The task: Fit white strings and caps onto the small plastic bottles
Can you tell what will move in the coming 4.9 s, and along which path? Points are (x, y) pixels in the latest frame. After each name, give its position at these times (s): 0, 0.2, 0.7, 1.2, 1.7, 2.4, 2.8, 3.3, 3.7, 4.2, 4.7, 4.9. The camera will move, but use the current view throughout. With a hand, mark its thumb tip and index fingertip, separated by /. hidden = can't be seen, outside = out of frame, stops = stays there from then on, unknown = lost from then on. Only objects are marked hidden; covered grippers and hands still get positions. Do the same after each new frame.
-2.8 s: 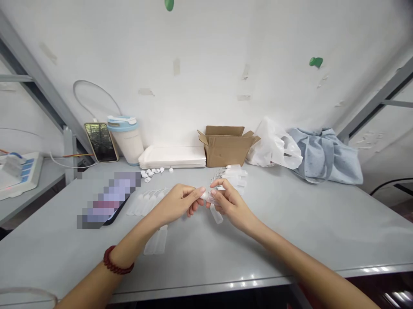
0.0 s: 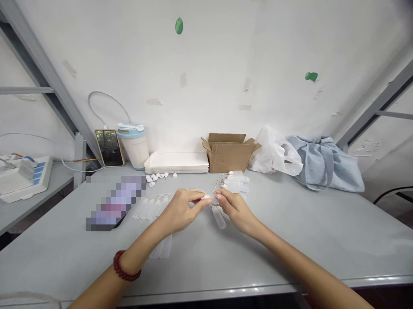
small translucent plastic bottle: (212, 199) (212, 200) (222, 189) (223, 191) (225, 192) (226, 190) (223, 193) hidden hidden hidden hidden hidden
small translucent plastic bottle: hidden hidden (177, 208) (177, 208) (177, 208) (177, 208) (177, 208) (177, 208) (179, 204) (193, 200) (208, 199) (206, 201)
small white cap: hidden hidden hidden hidden hidden hidden hidden hidden (163, 171) (174, 183) (197, 191) (198, 193)
left hand: (210, 199)/(201, 213) (210, 200)/(202, 212) (166, 182)/(166, 182) (153, 184)/(157, 182) (151, 187)/(156, 184) (151, 187)/(156, 185) (154, 187)/(155, 188) (163, 178)/(164, 173) (168, 174)/(168, 172) (179, 182)/(178, 182) (198, 192)/(199, 189) (200, 195)/(200, 191)
right hand: (217, 193)/(215, 204) (216, 193)/(219, 206) (221, 187)/(222, 190) (221, 195)/(231, 197) (226, 199)/(232, 203) (226, 196)/(234, 201) (222, 198)/(230, 205) (211, 199)/(214, 201) (175, 215)/(174, 212) (190, 209)/(186, 207) (206, 206)/(210, 205) (210, 206)/(212, 205)

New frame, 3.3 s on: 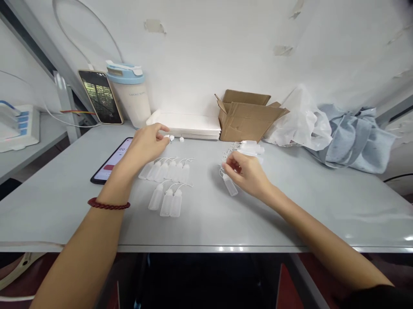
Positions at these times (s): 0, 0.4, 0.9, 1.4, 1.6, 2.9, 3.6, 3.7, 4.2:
small translucent plastic bottle: (185, 173) (186, 169) (202, 166) (220, 166) (217, 168) (222, 164) stops
small white cap: hidden (170, 131) (183, 146) (212, 156) (213, 158) (219, 160) (220, 162) stops
left hand: (169, 139)/(170, 134) (176, 135)/(175, 132) (190, 144)/(187, 145) (214, 156)/(214, 154) (216, 160)/(215, 156) (225, 161)/(216, 172) (224, 167)/(221, 170) (224, 165)/(220, 172) (224, 162)/(218, 175)
right hand: (225, 166)/(227, 169) (185, 179)/(182, 176) (202, 174)/(197, 172) (223, 172)/(227, 171) (227, 173)/(229, 171) (231, 157)/(231, 163) stops

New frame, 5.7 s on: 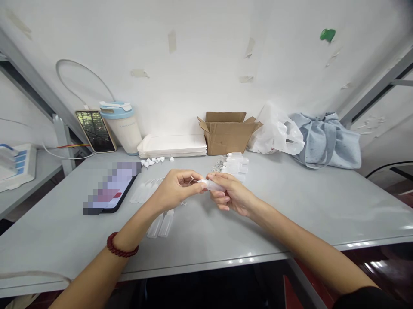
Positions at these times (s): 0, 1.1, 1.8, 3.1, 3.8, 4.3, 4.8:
small translucent plastic bottle: (212, 185) (210, 182) (227, 160) hidden hidden hidden hidden
small translucent plastic bottle: (166, 224) (166, 224) (166, 224) (170, 222) (191, 200) (198, 181) (200, 180)
small white cap: (203, 182) (203, 180) (221, 160) hidden hidden hidden hidden
small white cap: hidden hidden hidden hidden (184, 169) (193, 171) (194, 173)
left hand: (208, 183)/(207, 184) (205, 179)/(202, 188) (170, 164)/(172, 163) (183, 166)/(181, 163) (185, 169)/(186, 168) (193, 171)/(193, 169) (195, 175)/(194, 170)
right hand: (209, 174)/(211, 181) (210, 174)/(209, 188) (231, 164)/(227, 160) (172, 249)/(166, 239) (198, 207)/(191, 211) (204, 191)/(195, 195) (206, 185)/(200, 188)

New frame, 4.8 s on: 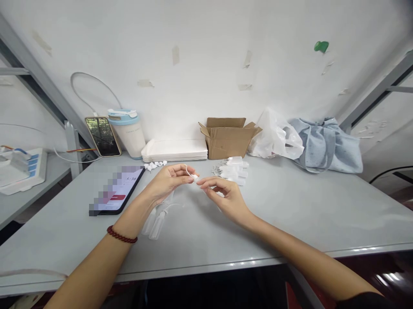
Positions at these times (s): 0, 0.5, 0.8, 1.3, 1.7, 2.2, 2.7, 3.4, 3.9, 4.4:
left hand: (196, 178)/(195, 173) (196, 179)/(196, 175) (197, 177)/(197, 178) (201, 182)/(202, 178) (199, 178)/(198, 180) (198, 180)/(197, 179) (199, 176)/(194, 185) (201, 177)/(198, 185) (203, 180)/(197, 194) (203, 183)/(202, 189)
right hand: (206, 189)/(201, 191) (209, 182)/(208, 183) (208, 182)/(209, 183) (207, 181)/(210, 179) (203, 187)/(204, 184) (205, 183)/(203, 190) (206, 182)/(203, 183) (208, 183)/(205, 179) (213, 180)/(206, 178) (212, 174)/(215, 187)

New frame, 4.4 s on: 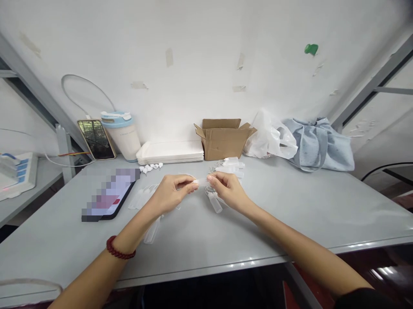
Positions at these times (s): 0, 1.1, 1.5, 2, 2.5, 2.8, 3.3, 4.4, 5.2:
small translucent plastic bottle: (203, 183) (221, 167) (226, 168) hidden hidden hidden hidden hidden hidden
small translucent plastic bottle: hidden (167, 196) (167, 196) (167, 196) (167, 196) (170, 196) (175, 198) (196, 188) (197, 188)
small white cap: (196, 182) (215, 167) hidden hidden hidden hidden hidden hidden hidden
small white cap: hidden hidden hidden hidden hidden (163, 168) (161, 165) (191, 179) (192, 178)
left hand: (198, 184)/(198, 191) (149, 175)/(156, 172) (147, 175)/(155, 170) (152, 176)/(158, 174) (158, 178)/(165, 176) (163, 171)/(165, 167) (163, 164)/(160, 163) (192, 179)/(193, 175) (192, 180)/(192, 177)
right hand: (207, 176)/(210, 188) (223, 168)/(220, 163) (225, 172)/(223, 173) (223, 177)/(220, 180) (200, 197)/(194, 196) (179, 205)/(168, 198) (172, 200)/(172, 203) (199, 199)/(194, 202) (198, 199)/(196, 201)

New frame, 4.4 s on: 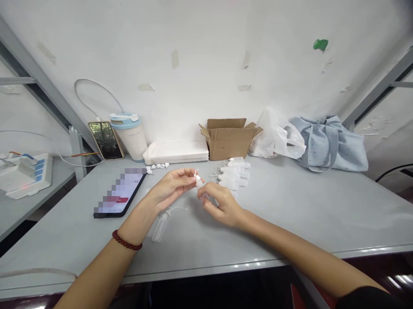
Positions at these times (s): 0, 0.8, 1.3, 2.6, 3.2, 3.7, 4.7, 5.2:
left hand: (198, 178)/(199, 175) (198, 180)/(198, 176) (197, 178)/(199, 169) (196, 172)/(195, 177) (198, 173)/(199, 177) (199, 174)/(196, 183) stops
right hand: (205, 199)/(200, 202) (204, 199)/(202, 200) (201, 193)/(210, 192) (202, 186)/(206, 182) (200, 187)/(201, 184) (201, 187)/(200, 188) (204, 186)/(204, 184) (208, 177)/(205, 191)

